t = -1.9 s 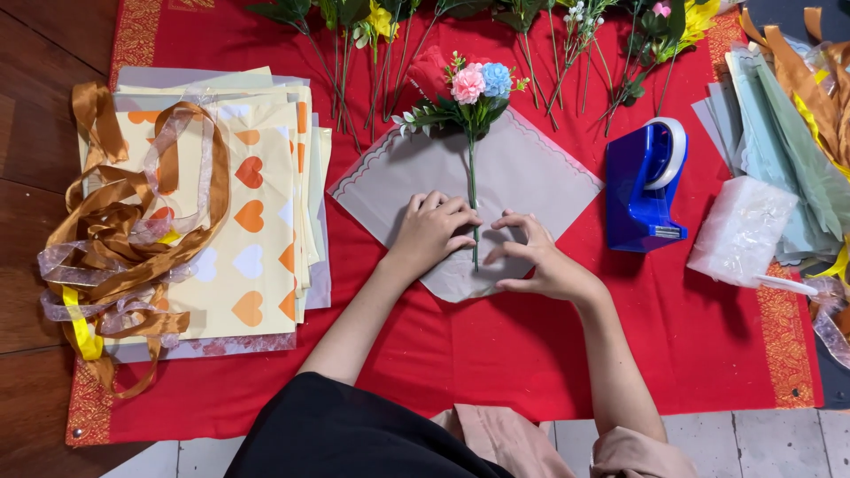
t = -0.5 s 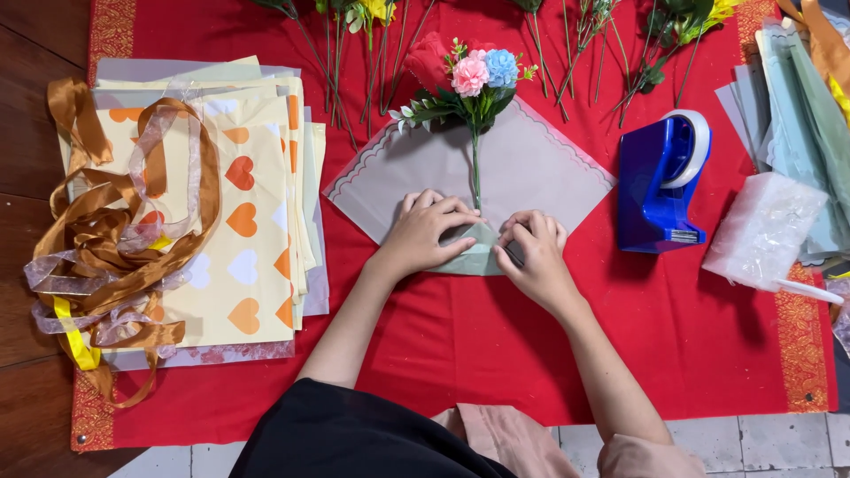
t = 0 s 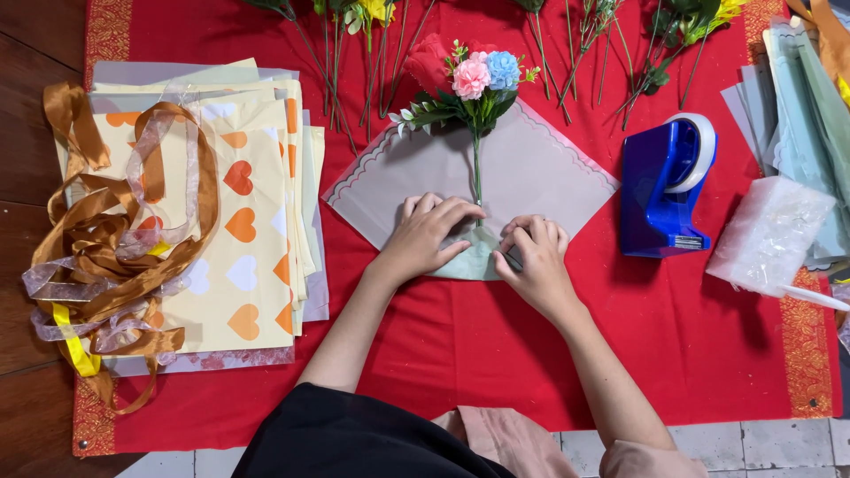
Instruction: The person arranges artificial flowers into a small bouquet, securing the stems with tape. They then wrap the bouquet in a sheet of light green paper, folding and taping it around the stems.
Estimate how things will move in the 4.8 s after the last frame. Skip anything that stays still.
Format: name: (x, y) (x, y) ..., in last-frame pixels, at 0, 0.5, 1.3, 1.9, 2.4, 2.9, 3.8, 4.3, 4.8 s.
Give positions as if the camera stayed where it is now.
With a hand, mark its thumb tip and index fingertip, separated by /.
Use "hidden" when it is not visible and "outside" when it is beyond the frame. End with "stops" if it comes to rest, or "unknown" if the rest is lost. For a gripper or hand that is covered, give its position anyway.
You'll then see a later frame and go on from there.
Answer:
right hand: (495, 255)/(507, 253) (493, 252)/(490, 241) (495, 255)/(487, 232) (507, 248)/(492, 259) (529, 265)/(502, 285) (557, 262)/(544, 284) (507, 269)/(471, 279) (493, 273)/(455, 277) (469, 276)/(436, 274)

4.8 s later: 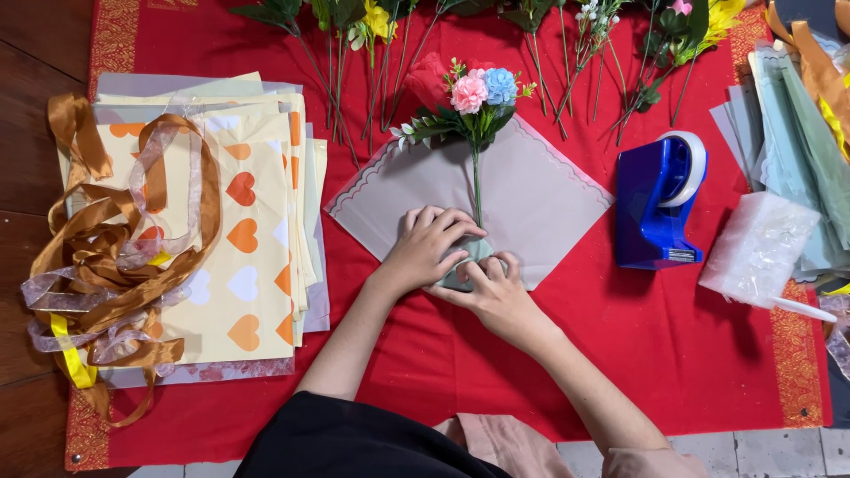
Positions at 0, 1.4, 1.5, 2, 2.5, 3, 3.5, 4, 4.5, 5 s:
left hand: (466, 257)/(477, 235) (463, 255)/(483, 229) (463, 255)/(485, 225) (465, 255)/(481, 225) (470, 260)/(480, 242) (471, 295)/(483, 278) (477, 291)/(486, 275) stops
right hand: (471, 286)/(438, 284) (520, 257)/(486, 251) (521, 257)/(487, 251) (523, 259)/(485, 253) (524, 259)/(488, 257) (521, 256)/(487, 255) (522, 254)/(489, 249) (520, 254)/(500, 265) (521, 253)/(499, 261) (563, 244)/(539, 223)

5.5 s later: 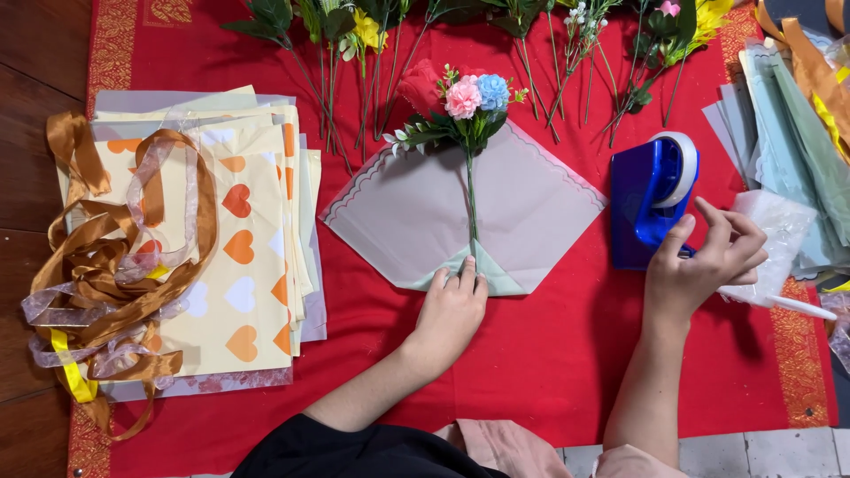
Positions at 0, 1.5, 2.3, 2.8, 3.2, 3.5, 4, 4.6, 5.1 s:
piece of clear tape: hidden (673, 251) (673, 275) (643, 262) (514, 243) (476, 236) (472, 236) (472, 240) hidden
right hand: (687, 220)/(695, 205) (679, 262)/(675, 273) (682, 276)/(674, 282) (657, 264)/(650, 267) (520, 251)/(519, 194) (480, 240)/(477, 202) (473, 241)/(478, 205) (479, 232)/(479, 214) (508, 235)/(472, 239)

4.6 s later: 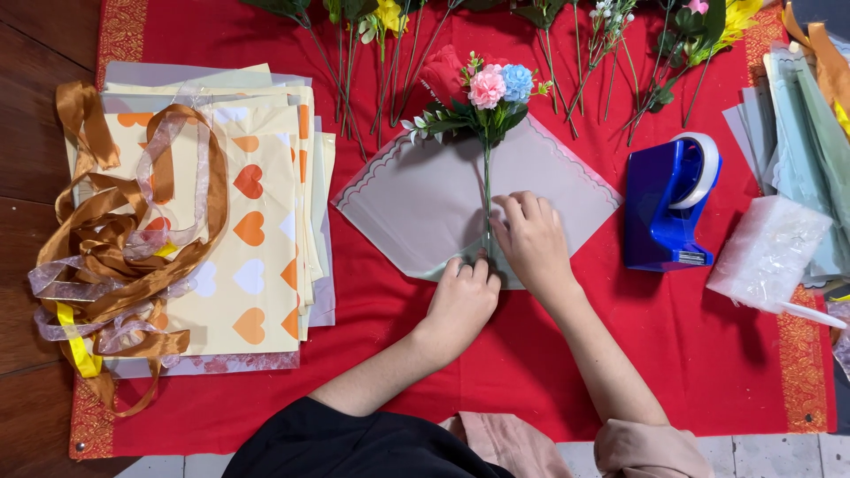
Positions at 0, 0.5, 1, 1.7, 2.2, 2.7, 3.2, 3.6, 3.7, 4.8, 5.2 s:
left hand: (480, 286)/(488, 280) (481, 287)/(489, 281) (480, 288)/(491, 276) (481, 283)/(490, 274) (479, 281)/(491, 273) (476, 276)/(490, 270) (472, 276)/(490, 267) stops
right hand: (495, 224)/(496, 205) (525, 228)/(488, 231) (529, 230)/(499, 241) (521, 264)/(504, 270) (516, 292)/(510, 277) (503, 263)/(514, 259) (509, 246)/(516, 217) (538, 245)/(517, 252) (558, 236)/(531, 228) (500, 280)/(508, 282) (491, 285)/(501, 284)

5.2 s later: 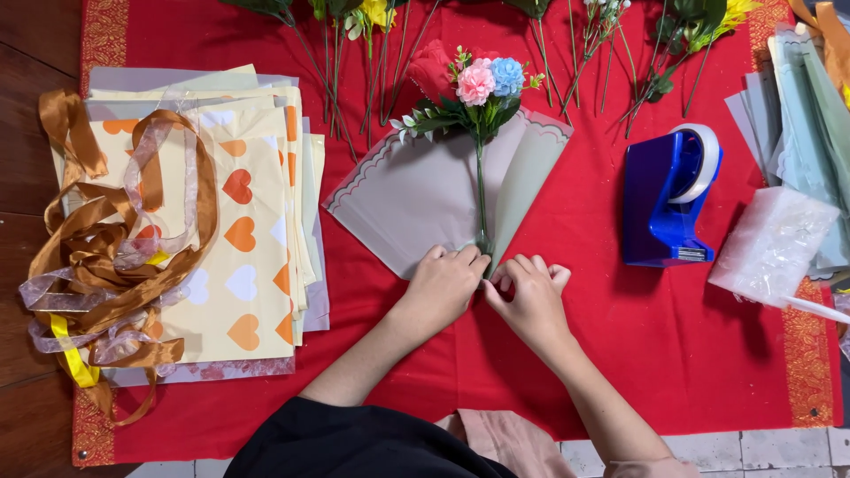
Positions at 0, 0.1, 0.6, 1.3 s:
left hand: (469, 280)/(483, 262) (466, 280)/(483, 262) (459, 269)/(479, 247) (458, 256)/(470, 223)

